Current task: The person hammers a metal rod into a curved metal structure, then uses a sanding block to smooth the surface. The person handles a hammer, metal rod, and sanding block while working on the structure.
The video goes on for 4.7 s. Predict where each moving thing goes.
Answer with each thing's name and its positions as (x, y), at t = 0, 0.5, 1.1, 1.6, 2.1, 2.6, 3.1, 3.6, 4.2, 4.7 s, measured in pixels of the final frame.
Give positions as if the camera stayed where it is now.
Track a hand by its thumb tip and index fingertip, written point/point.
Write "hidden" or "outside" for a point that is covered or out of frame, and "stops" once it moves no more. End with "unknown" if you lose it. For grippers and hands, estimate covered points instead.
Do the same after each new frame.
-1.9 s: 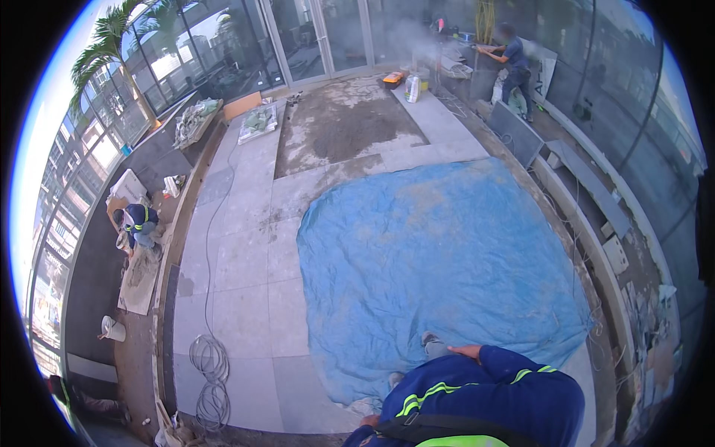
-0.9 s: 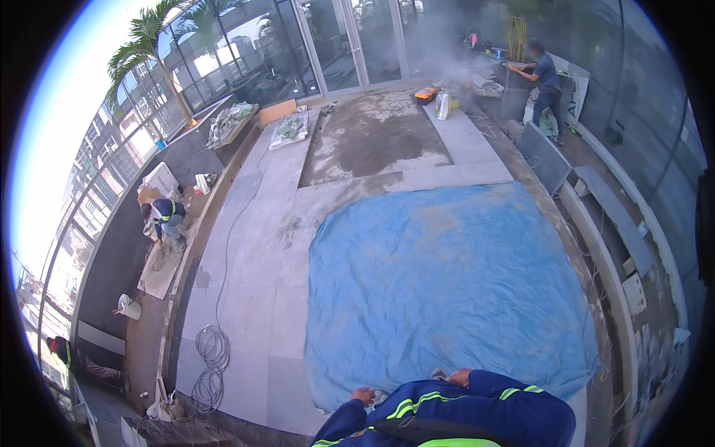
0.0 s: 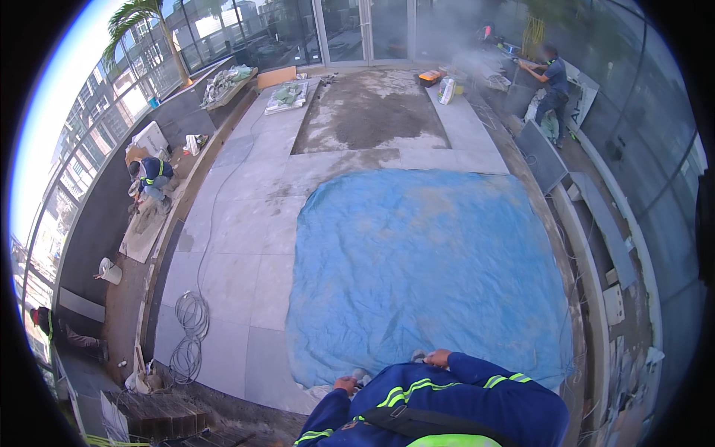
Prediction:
left hand: (355, 376)/(356, 378) (356, 371)/(355, 373) (353, 370)/(353, 373) (353, 371)/(354, 373) (353, 372)/(352, 376) (353, 373)/(351, 375) (356, 371)/(357, 377) (354, 381)/(355, 385) (361, 393)/(359, 396) (355, 386)/(357, 391)
right hand: (420, 362)/(423, 363) (422, 361)/(425, 365) (421, 363)/(423, 367) (421, 364)/(423, 368) (417, 370)/(420, 371) (415, 368)/(420, 370) (423, 369)/(422, 371) (425, 366)/(420, 366) (419, 356)/(414, 355) (411, 354)/(409, 352)

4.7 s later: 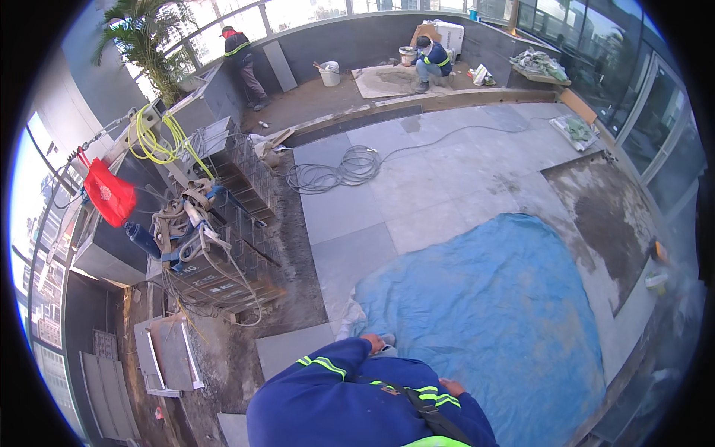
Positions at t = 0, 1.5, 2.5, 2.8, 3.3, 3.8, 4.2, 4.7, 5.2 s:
left hand: (386, 345)/(380, 347) (384, 348)/(380, 350) (383, 342)/(380, 343) (391, 336)/(389, 337) (404, 332)/(400, 332) (404, 335)/(399, 335) (408, 334)/(403, 335) (405, 336)/(400, 335) (385, 337)/(378, 338)
right hand: (436, 381)/(435, 378) (438, 383)/(435, 383) (427, 383)/(425, 386) (423, 386)/(421, 390) (422, 389)/(421, 393) (421, 391)/(418, 394) (425, 391)/(421, 395) (432, 391)/(427, 392) (547, 354)/(549, 342)

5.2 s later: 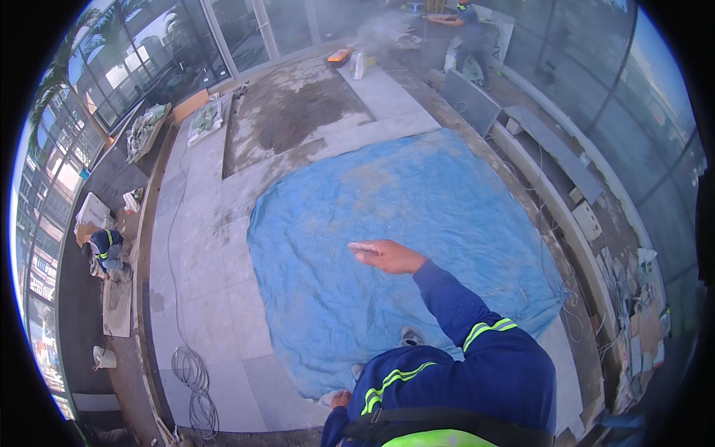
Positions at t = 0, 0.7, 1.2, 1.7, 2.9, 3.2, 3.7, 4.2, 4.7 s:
left hand: (346, 388)/(348, 393) (347, 407)/(351, 407) (363, 408)/(365, 409) (387, 408)/(386, 407) (484, 426)/(485, 424) outside outside outside outside
right hand: (358, 256)/(351, 246) (369, 363)/(363, 353) (337, 323)/(335, 313) (373, 382)/(363, 380) (392, 445)/(391, 441) outside outside outside outside

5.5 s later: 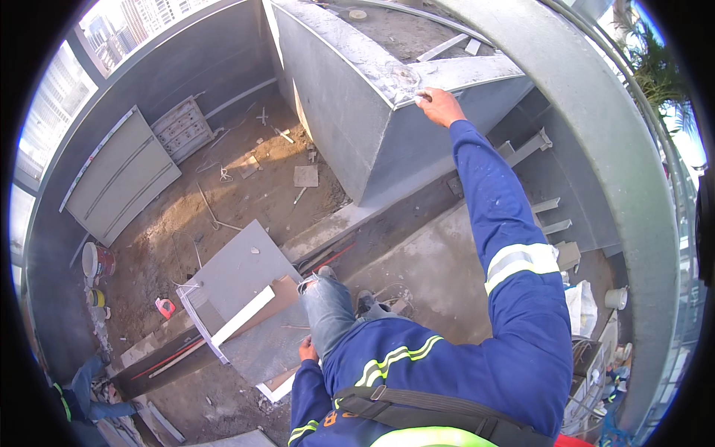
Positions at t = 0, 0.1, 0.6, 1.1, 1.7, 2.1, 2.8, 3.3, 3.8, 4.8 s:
left hand: (315, 337)/(314, 336) (311, 331)/(311, 330) (276, 248)/(277, 252) (272, 226)/(274, 233) (262, 226)/(264, 233) (264, 215)/(266, 222) (267, 229)/(270, 236) (272, 207)/(276, 212) (327, 270)/(339, 272) (432, 251)/(442, 267)
right hand: (418, 103)/(420, 95) (406, 95)/(411, 86) (407, 113)/(414, 103) (384, 86)/(386, 69) (409, 112)/(416, 78) (415, 113)/(432, 91) (430, 115)/(437, 113) (375, 77)/(374, 70) (302, 151)/(277, 155) (328, 240)/(321, 238)

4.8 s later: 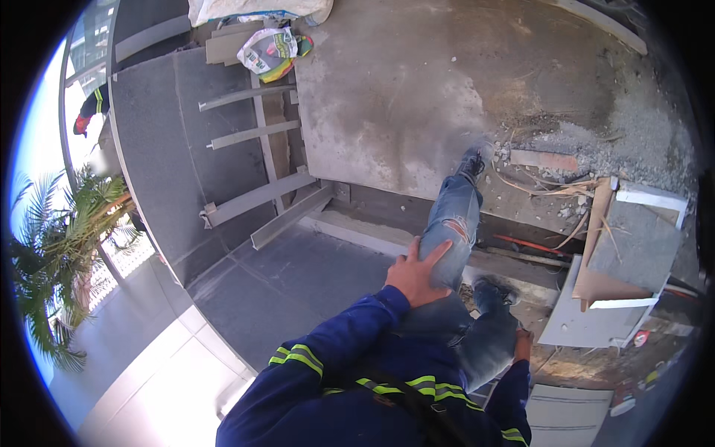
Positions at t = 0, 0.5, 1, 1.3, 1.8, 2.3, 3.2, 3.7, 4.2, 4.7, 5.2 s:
left hand: (447, 293)/(448, 243) (427, 220)/(418, 203) (346, 177)/(356, 176) (333, 151)/(339, 154) (207, 105)/(215, 104) (181, 31)/(191, 29) (183, 10)/(185, 9) outside outside outside outside
right hand: (518, 329)/(520, 328) (488, 112)/(495, 97) (448, 26)/(451, 25) (243, 25)/(248, 6) outside outside outside outside outside outside outside

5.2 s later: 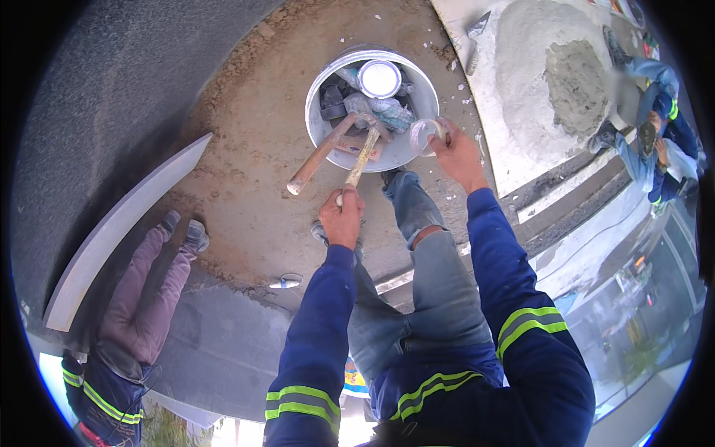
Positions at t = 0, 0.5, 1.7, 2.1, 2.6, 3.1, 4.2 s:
claw hammer with yellowish handle: (362, 160) (332, 246) (340, 294) (350, 284) (344, 275) (341, 279) (348, 277)
roll of tape: (427, 136) (410, 98) (410, 98) (410, 98) (410, 98) hidden hidden
flat red and white printed packet: (359, 146) (359, 146) (360, 164) (362, 140) (361, 130) stops
small blue can with white lid: (380, 79) (380, 79) (380, 79) (380, 79) (377, 78) (381, 94) (374, 144)
left hand: (351, 188)/(354, 195) (339, 312)/(344, 303) (346, 335)/(352, 328) (353, 329)/(359, 323) (345, 323)/(349, 318) (341, 324)/(345, 319) (354, 323)/(358, 320)
right hand: (432, 139)/(439, 121) (394, 133)/(402, 107) (391, 181)/(380, 173) (379, 131)/(389, 103) (349, 90)/(384, 70) (366, 115)/(405, 88) (398, 108)/(400, 103)

